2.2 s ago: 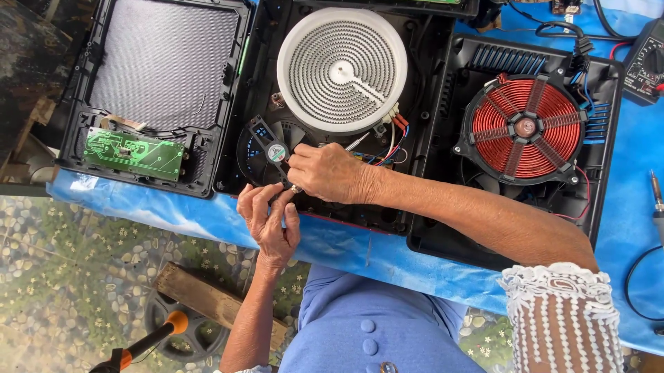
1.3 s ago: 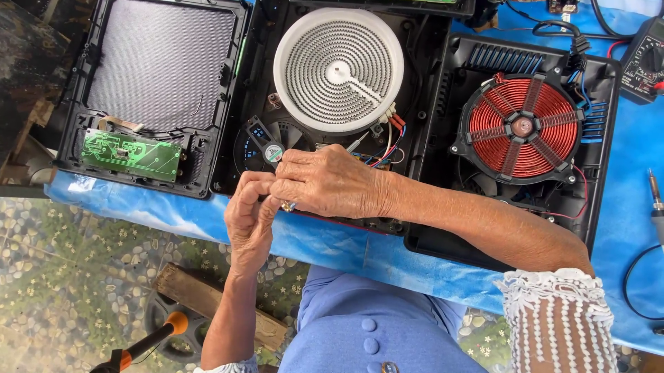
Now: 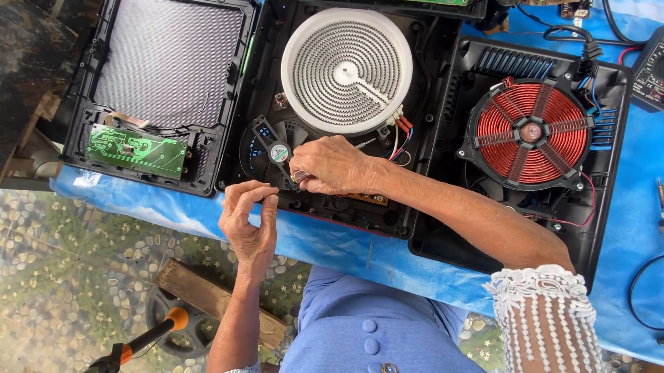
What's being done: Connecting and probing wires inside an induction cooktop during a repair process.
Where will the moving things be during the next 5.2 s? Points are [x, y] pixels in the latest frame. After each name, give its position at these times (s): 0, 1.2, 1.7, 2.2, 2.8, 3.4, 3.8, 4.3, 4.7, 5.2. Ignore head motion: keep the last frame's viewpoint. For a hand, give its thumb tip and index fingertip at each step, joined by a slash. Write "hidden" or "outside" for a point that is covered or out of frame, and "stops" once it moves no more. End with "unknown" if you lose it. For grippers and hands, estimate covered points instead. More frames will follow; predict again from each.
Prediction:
clear tester screwdriver with brass cap: [298, 178] [288, 193] [285, 187] [295, 186] [290, 184] [291, 186] [290, 187] [294, 182] stops
left hand: [275, 191]/[276, 191] [287, 195]/[286, 194] stops

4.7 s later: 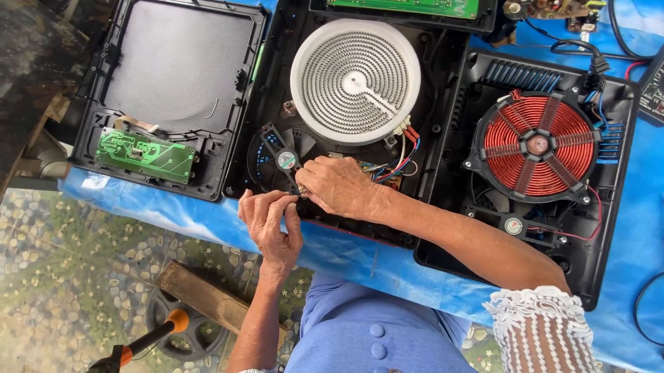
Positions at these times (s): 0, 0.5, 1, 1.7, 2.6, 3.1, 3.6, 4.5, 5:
left hand: [294, 201]/[298, 200] [292, 202]/[298, 199] [294, 202]/[297, 198] [297, 201]/[303, 195] [300, 202]/[306, 194] [299, 203]/[307, 194] [297, 199]/[300, 187] [308, 196]/[299, 186] [307, 195]/[300, 185]
right hand: [302, 194]/[309, 186] [301, 191]/[310, 186] [305, 203]/[322, 189] [302, 205]/[300, 192] [301, 201]/[297, 192] [301, 205]/[298, 193] [295, 199]/[298, 187] [284, 204]/[282, 187] [286, 205]/[281, 194]

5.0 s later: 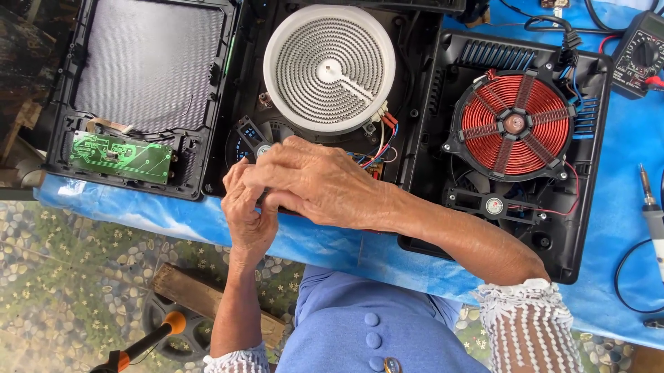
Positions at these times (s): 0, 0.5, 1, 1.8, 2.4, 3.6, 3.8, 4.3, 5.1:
clear tester screwdriver with brass cap: hidden hidden hidden [373, 158] [469, 179] [535, 160] [543, 157] [541, 159] [535, 162]
left hand: [286, 186]/[278, 176] [288, 187]/[278, 178] [289, 183]/[280, 184] [269, 172]/[268, 163] [302, 175]/[303, 181] [309, 178]/[294, 156] [261, 143]/[260, 132] [269, 135]/[272, 140] [234, 132]/[265, 122]
right hand: [261, 196]/[254, 185] [266, 192]/[264, 190] [274, 197]/[285, 188] [370, 170]/[377, 148] [492, 180]/[497, 168] [578, 162]/[575, 153] [589, 162]/[587, 155] [578, 165]/[579, 159] [567, 166]/[570, 156]

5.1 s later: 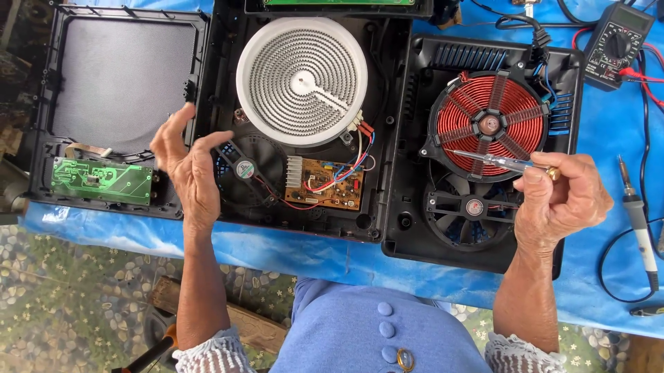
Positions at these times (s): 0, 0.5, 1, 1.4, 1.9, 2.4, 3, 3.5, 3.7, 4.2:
clear tester screwdriver with brass cap: [505, 163] [506, 162] [517, 165] [569, 159] outside [611, 132] [590, 131] [581, 132] [570, 134] [564, 137]
left hand: [201, 153]/[236, 138] [218, 154]/[240, 149] [249, 157]/[255, 156] [269, 172]/[259, 155] [269, 168]/[263, 161] [387, 188]/[392, 167] [436, 170]/[438, 154] [435, 168]/[438, 153] [435, 167]/[439, 152] [436, 166]/[446, 144]
right hand: [535, 167]/[539, 156] [533, 167]/[540, 156] [541, 169]/[548, 161] [608, 176]/[611, 161] outside [634, 136]/[636, 128] [601, 131]/[607, 128] [608, 136]/[605, 133] [591, 137]/[588, 135] [574, 131]/[583, 136]

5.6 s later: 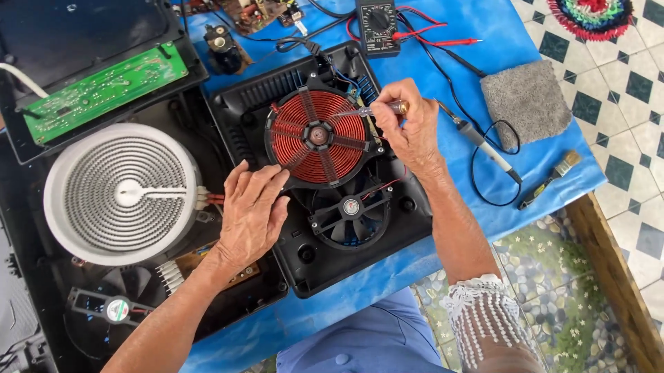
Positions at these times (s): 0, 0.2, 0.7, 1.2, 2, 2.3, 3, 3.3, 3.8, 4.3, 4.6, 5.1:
clear tester screwdriver with brass cap: [370, 111] [392, 95] [428, 72] [353, 89] [323, 168] [305, 240] [276, 298] [271, 306] [274, 292] [282, 295] [409, 194] [437, 144]
left hand: [287, 198]/[288, 173] [287, 196]/[288, 172] [288, 193]/[287, 170] [292, 195]/[286, 170] [288, 205]/[281, 183] [199, 256]/[193, 235] [187, 330]/[190, 314] [210, 329]/[210, 317] [244, 316]/[236, 308] [260, 310]/[248, 298] [266, 312]/[248, 297] [256, 305]/[249, 294]
right hand: [373, 99]/[382, 103] [414, 81]/[412, 90] [461, 58]/[448, 70] [392, 96]/[385, 84] [343, 156]/[340, 142] [321, 241]/[316, 222] [283, 312]/[279, 302] [278, 323]/[275, 312] [278, 307]/[277, 295] [291, 304]/[287, 304] [434, 214]/[427, 216] [445, 124]/[455, 117]

